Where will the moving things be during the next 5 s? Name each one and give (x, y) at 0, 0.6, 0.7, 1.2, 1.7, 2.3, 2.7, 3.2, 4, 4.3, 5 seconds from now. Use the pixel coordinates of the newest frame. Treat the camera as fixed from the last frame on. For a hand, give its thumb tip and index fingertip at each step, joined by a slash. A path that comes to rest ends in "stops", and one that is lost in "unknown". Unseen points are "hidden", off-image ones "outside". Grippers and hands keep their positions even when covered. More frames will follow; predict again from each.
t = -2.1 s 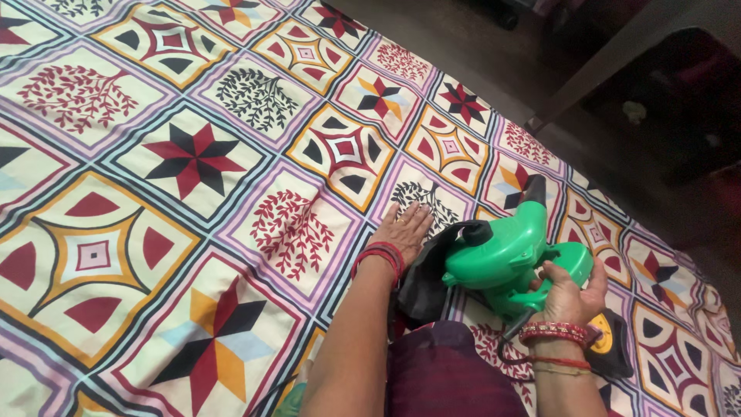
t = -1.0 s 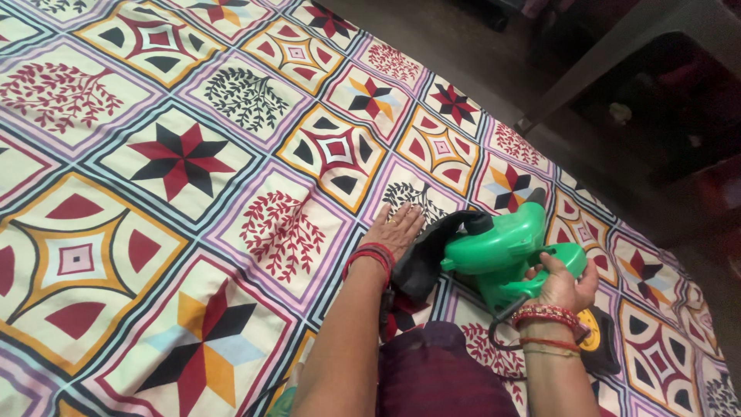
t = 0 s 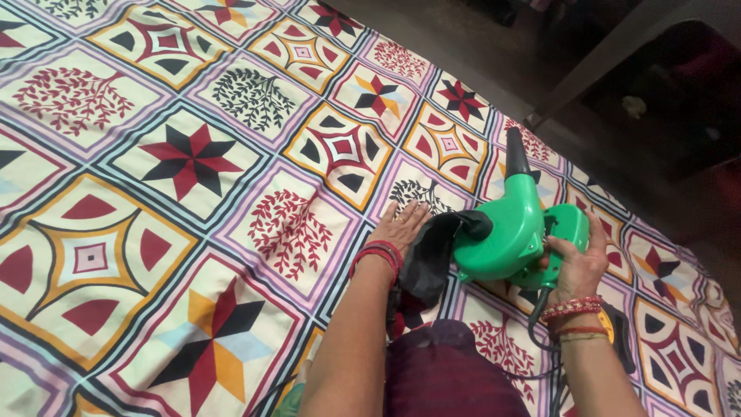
green electric air blower with black nozzle and dust bag: (509, 234) (508, 227) (509, 226) (506, 221) (500, 216) (494, 212) (489, 210) (479, 207) (469, 194) (465, 190) (459, 188)
left hand: (409, 235)/(430, 211) (411, 234)/(429, 211) (413, 233)/(431, 210) (409, 230)/(428, 208) (410, 230)/(426, 207) (423, 234)/(412, 195) (424, 237)/(413, 196) (419, 238)/(409, 191) (408, 218)/(385, 174) (406, 215)/(380, 173) (402, 218)/(381, 170)
right hand: (551, 238)/(585, 208) (544, 229)/(570, 193) (547, 229)/(573, 194) (544, 219)/(564, 182) (539, 208)/(552, 168) (530, 197)/(535, 167) (521, 191)/(523, 158) (506, 182)/(506, 149) (501, 178)/(512, 151) (500, 176)/(508, 149) (490, 164)/(492, 134)

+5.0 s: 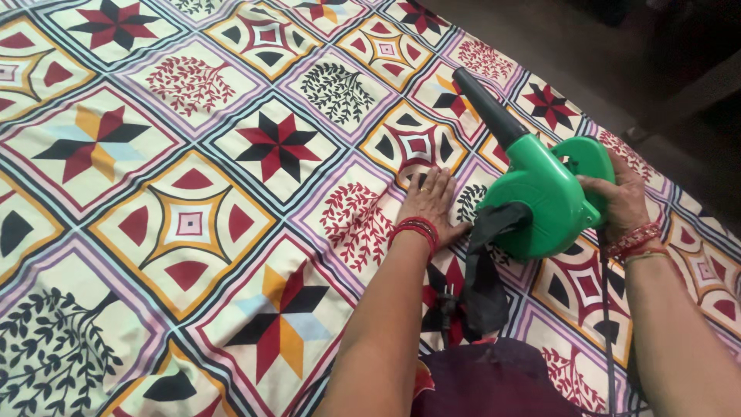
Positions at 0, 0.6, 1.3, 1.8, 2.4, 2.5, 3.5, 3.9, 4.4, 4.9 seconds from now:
green electric air blower with black nozzle and dust bag: (537, 202) (532, 200) (524, 191) (514, 188) (495, 193) (493, 194) (479, 206) (482, 212) (484, 232) (487, 247)
left hand: (470, 225)/(452, 174) (461, 214)/(445, 164) (453, 200)/(419, 143) (409, 167)/(407, 147) (392, 162)/(395, 139) (392, 162)/(394, 139) (386, 162)/(387, 136) (387, 162)/(387, 134) (388, 162)/(385, 135) (405, 170)/(392, 139)
right hand: (579, 179)/(585, 147) (564, 168)/(563, 138) (560, 163)/(563, 137) (553, 162)/(553, 136) (529, 162)/(528, 132) (527, 164)/(524, 133) (520, 186)/(527, 159) (523, 199)/(535, 180) (527, 222)/(539, 202) (531, 240)/(543, 223)

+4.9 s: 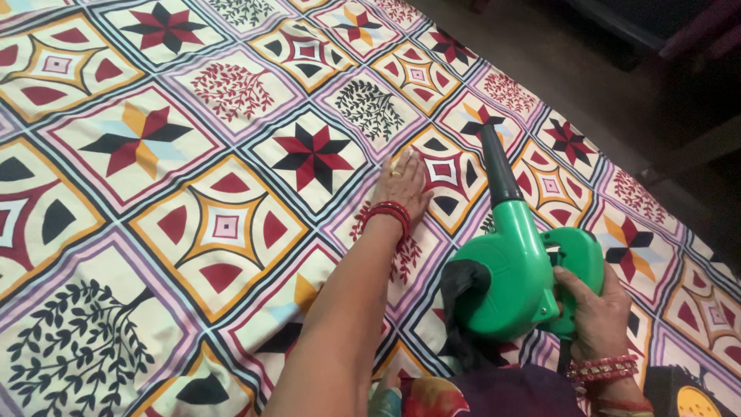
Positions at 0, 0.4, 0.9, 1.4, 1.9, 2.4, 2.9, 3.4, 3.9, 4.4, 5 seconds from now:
green electric air blower with black nozzle and dust bag: (512, 273) (516, 289) (527, 303) (541, 322) (551, 332) (570, 354) (587, 369) (594, 371) (600, 383) (614, 402) outside
left hand: (432, 191)/(421, 160) (450, 227)/(449, 196) (459, 240)/(454, 203) (459, 243)/(456, 206) (459, 241)/(454, 205) (459, 240)/(456, 204) (483, 263)/(490, 235) (496, 276)/(489, 232) (496, 278)/(493, 237) (495, 277)/(495, 240) (495, 289)/(509, 264)
right hand: (558, 271)/(569, 255) (563, 287)/(576, 270) (576, 309)/(590, 291) (592, 328)/(604, 314) (603, 342)/(614, 332) (620, 372)/(632, 362) (632, 397)/(649, 386) (638, 410)/(661, 401) outside/(668, 406) outside outside

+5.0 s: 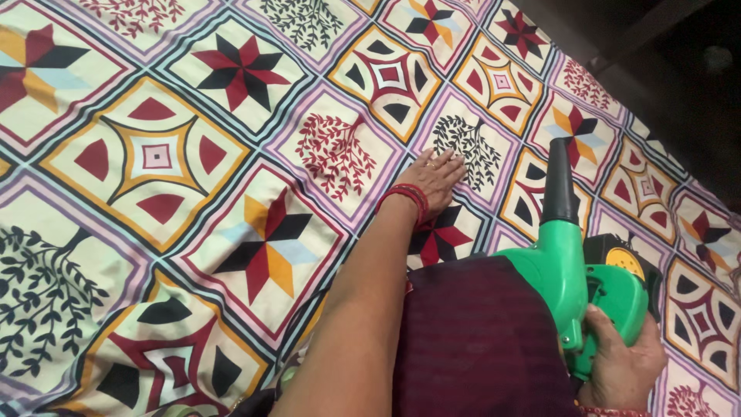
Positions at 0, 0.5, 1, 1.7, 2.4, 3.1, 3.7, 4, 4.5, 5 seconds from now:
green electric air blower with black nozzle and dust bag: (558, 281) (565, 290) (568, 302) (571, 300) (555, 236) (548, 206) (545, 192) (544, 185) (537, 175) (521, 158)
left hand: (451, 192)/(463, 167) (459, 200)/(466, 167) (459, 201)/(465, 167) (489, 212)/(497, 180) (483, 199)/(487, 168) (474, 187)/(477, 159) (472, 186)/(472, 156) (474, 186)/(474, 155) (466, 173)/(466, 140) (437, 145)/(431, 109)
right hand: (590, 311)/(610, 297) (595, 320)/(617, 304) (595, 341)/(616, 325) (608, 329)/(633, 312) (603, 239)/(617, 226) (594, 204)/(607, 188) (592, 186)/(602, 164) (588, 176)/(602, 151) (581, 163)/(591, 139) (563, 141)/(571, 115)

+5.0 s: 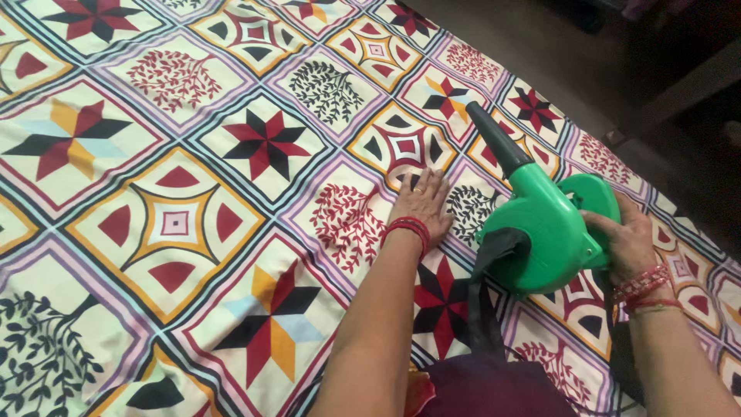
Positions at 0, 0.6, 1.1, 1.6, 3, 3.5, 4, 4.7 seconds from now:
green electric air blower with black nozzle and dust bag: (538, 232) (524, 214) (513, 204) (503, 196) (477, 220) (465, 233) (452, 236) (429, 221)
left hand: (451, 215)/(445, 179) (442, 202)/(433, 167) (437, 200)/(421, 161) (436, 202)/(411, 152) (395, 200)/(388, 164) (383, 203)/(378, 166) (368, 207)/(362, 170) (362, 205)/(355, 172)
right hand: (583, 218)/(589, 192) (566, 196)/(571, 169) (551, 180)/(554, 157) (540, 171)/(541, 145) (517, 207)/(521, 183) (506, 212)/(508, 182) (487, 209)/(487, 180) (463, 191)/(461, 163)

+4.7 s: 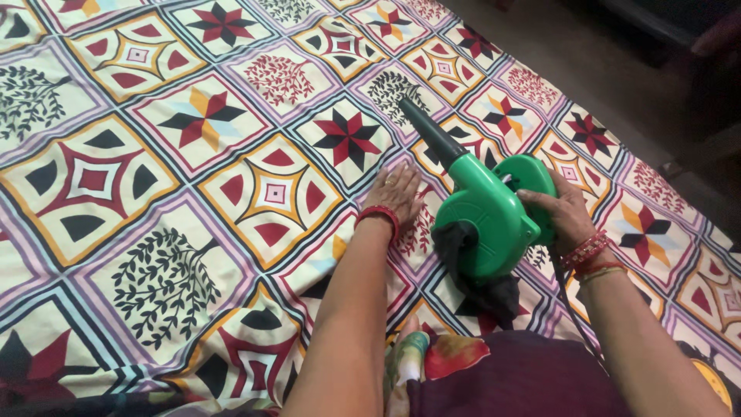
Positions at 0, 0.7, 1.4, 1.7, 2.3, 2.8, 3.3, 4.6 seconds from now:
green electric air blower with black nozzle and dust bag: (486, 219) (471, 204) (462, 191) (458, 189) (452, 187) (453, 186) (452, 187) (423, 180)
left hand: (421, 202)/(418, 173) (409, 187)/(405, 161) (399, 177)/(386, 147) (398, 178)/(386, 147) (397, 179)/(385, 143) (392, 173)/(383, 141) (386, 168)/(380, 140) (380, 165)/(370, 132)
right hand: (522, 195)/(521, 171) (501, 175)/(498, 153) (487, 159)/(485, 140) (485, 157)/(480, 139) (476, 151)/(472, 128) (474, 149)/(469, 126) (471, 153)/(465, 125) (450, 143)/(448, 124)

